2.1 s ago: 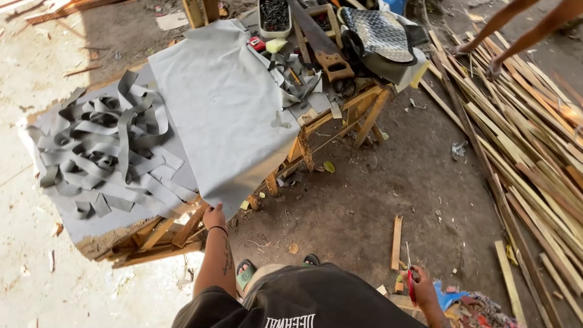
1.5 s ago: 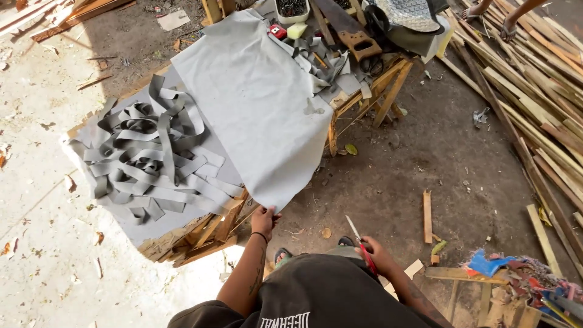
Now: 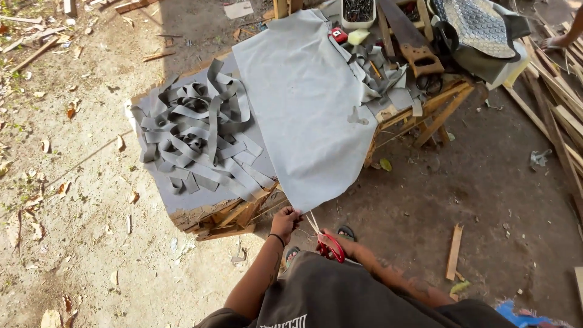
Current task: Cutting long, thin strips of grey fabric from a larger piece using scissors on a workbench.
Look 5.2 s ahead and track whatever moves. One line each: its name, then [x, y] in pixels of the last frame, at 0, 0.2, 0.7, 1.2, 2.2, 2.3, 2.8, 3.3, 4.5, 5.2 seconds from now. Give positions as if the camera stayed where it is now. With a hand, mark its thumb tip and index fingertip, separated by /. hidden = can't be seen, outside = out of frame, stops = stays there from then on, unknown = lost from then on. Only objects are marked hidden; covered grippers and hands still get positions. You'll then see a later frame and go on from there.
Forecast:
red-handled scissors: [324, 239] [318, 239] [308, 232] [309, 232] [305, 234] [304, 233] [305, 227] [302, 216] [297, 196] [284, 187]
large grey fabric sheet: [305, 108] [302, 109] [307, 114] [305, 113] [301, 113] [300, 114] [300, 128] [303, 126] [305, 105] [293, 103]
left hand: [300, 211]/[297, 212] [300, 213]/[297, 212] [297, 213]/[294, 213] [297, 213]/[294, 213] [299, 209]/[295, 210] [295, 211]/[292, 212] [295, 209]/[295, 210] [294, 220]/[295, 224] [276, 175]/[269, 175] [279, 183]/[284, 182]
right hand: [316, 233]/[315, 233] [310, 232]/[309, 231] [301, 225]/[300, 226] [301, 225]/[301, 226] [299, 225]/[298, 227] [298, 226]/[297, 227] [296, 216]/[297, 218] [293, 203]/[295, 204] [288, 186]/[290, 192] [276, 176]/[277, 180]

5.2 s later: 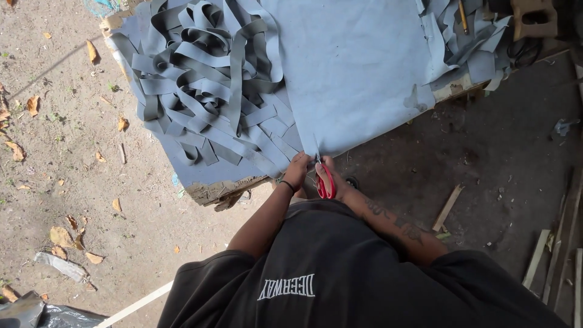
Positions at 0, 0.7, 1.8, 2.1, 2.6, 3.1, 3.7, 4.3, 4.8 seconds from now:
red-handled scissors: [323, 174] [316, 141] [292, 55] [279, 32] outside outside outside [425, 105] [429, 115]
large grey fabric sheet: [351, 66] [351, 48] [342, 20] [336, 10] [342, 15] [352, 13] [346, 32] stops
long grey fabric strip: hidden hidden [294, 110] [284, 91] [284, 85] [291, 74] [290, 83] [199, 25] hidden
left hand: [312, 158]/[316, 157] [306, 158]/[311, 164] [305, 156]/[304, 166] [302, 146]/[298, 157] [307, 158]/[310, 170] [314, 161]/[310, 172] [311, 157]/[310, 168] [169, 20]/outside [270, 116]/[257, 108]
right hand: [316, 162]/[314, 161] [311, 127]/[310, 123] [282, 31]/[282, 41] [268, 7]/[269, 17] outside outside outside [419, 96]/[426, 90] [421, 120]/[433, 104]

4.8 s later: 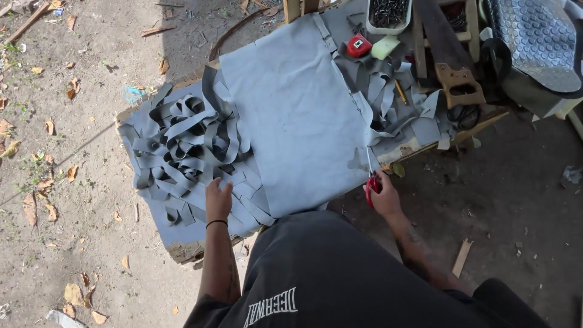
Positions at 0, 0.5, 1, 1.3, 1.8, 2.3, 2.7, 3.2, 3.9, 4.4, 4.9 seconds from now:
red-handled scissors: [372, 180] [350, 200] [365, 316] outside outside outside outside outside [335, 293] [324, 289] [319, 284]
large grey fabric sheet: [296, 118] [296, 118] [284, 125] [289, 119] [301, 148] [301, 148] [292, 148] [292, 159] [313, 204] [325, 218] [327, 216]
left hand: [229, 187]/[222, 180] [275, 221]/[274, 215] [316, 187]/[311, 166] [323, 181]/[316, 158] [294, 238]/[290, 234] [293, 226]/[283, 222] [296, 221]/[286, 214] [296, 238]/[290, 227] [308, 261]/[301, 248] [306, 270]/[296, 259] [305, 274]/[297, 260]
right hand: [363, 185]/[376, 171] [340, 201]/[348, 188] [355, 316]/[368, 303] outside outside outside outside/[374, 322] outside/[371, 314] [326, 290]/[324, 280] [317, 283]/[313, 278] [313, 276]/[310, 275]

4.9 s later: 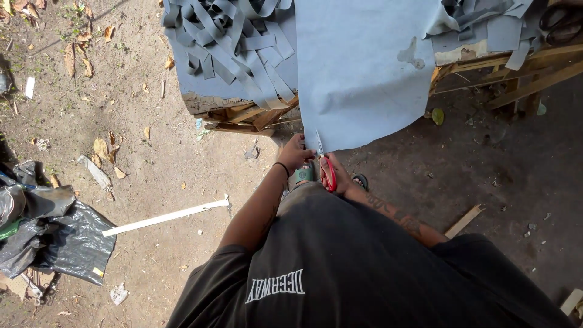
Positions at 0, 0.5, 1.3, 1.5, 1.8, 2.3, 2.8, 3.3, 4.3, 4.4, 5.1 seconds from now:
red-handled scissors: [325, 168] [324, 169] [320, 145] [318, 135] [315, 128] [312, 110] [306, 110] [312, 102] [309, 58] [308, 54] [302, 23]
large grey fabric sheet: [363, 68] [361, 66] [358, 55] [358, 41] [355, 35] [350, 34] outside outside outside outside outside
left hand: [315, 152]/[310, 139] [315, 139]/[315, 141] [308, 146]/[308, 148] [308, 144]/[305, 147] [309, 147]/[303, 153] [307, 150]/[308, 160] [293, 78]/[289, 73] [303, 87]/[307, 85] [297, 86]/[299, 96] [299, 89]/[301, 97] [295, 95]/[300, 104]
right hand: [322, 156]/[318, 159] [321, 151]/[317, 156] [318, 131]/[315, 133] [314, 122]/[312, 124] [311, 111]/[309, 114] [307, 93]/[308, 101] [302, 91]/[302, 101] [308, 84]/[305, 91] [305, 39]/[303, 47] [303, 33]/[302, 42] [296, 2]/[297, 14]

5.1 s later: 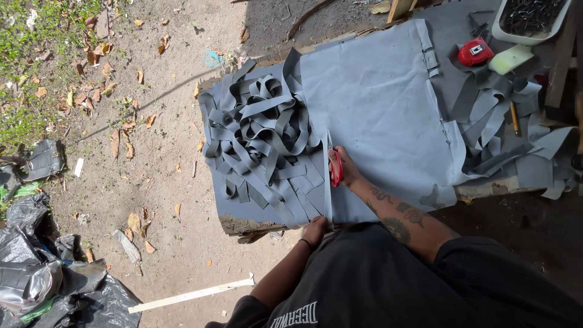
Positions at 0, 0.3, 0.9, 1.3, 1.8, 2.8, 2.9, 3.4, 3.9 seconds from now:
red-handled scissors: [333, 162] [330, 144] [320, 113] [318, 96] [311, 70] [423, 160] [440, 174] [474, 249] [434, 312]
large grey fabric sheet: [378, 123] [382, 125] [385, 121] [385, 123] [389, 120] [375, 126] [375, 126] [372, 127] [378, 150]
long grey fabric strip: [327, 182] [328, 180] [327, 165] [326, 158] [325, 145] [263, 150] [247, 123] [268, 125] hidden
left hand: [327, 218]/[331, 221] [332, 226]/[333, 226] [334, 226]/[335, 228] [340, 229]/[336, 227] [341, 228]/[337, 229] [256, 147]/[258, 142] [227, 118]/[229, 114] [351, 216]/[355, 218] [349, 225]/[331, 215]
right hand: [328, 148]/[328, 151] [326, 128]/[324, 137] [315, 101]/[317, 108] [308, 84]/[314, 90] [301, 56]/[306, 63] [423, 144]/[418, 143] [440, 159]/[435, 156] [466, 238]/[466, 231] [421, 311]/[425, 292]

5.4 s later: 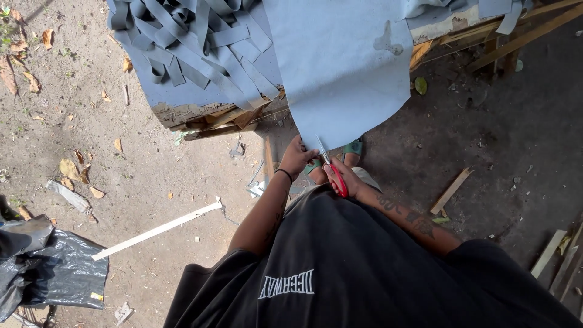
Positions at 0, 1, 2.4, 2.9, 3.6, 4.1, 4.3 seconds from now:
red-handled scissors: [333, 172] [324, 168] [316, 122] [309, 106] [301, 93] [304, 95] [303, 90]
large grey fabric sheet: [339, 64] [334, 50] [336, 19] [324, 9] [323, 16] outside outside
left hand: [318, 150]/[311, 140] [312, 142]/[316, 135] [311, 156]/[312, 159] [310, 157]/[311, 161] [310, 159]/[309, 151] [281, 58]/[276, 60] [288, 73]/[292, 69]
right hand: [324, 165]/[323, 168] [318, 158]/[314, 174] [307, 106]/[308, 108] [297, 91]/[301, 92] [292, 78]/[294, 83] [295, 76]/[295, 82] [293, 73]/[293, 79]

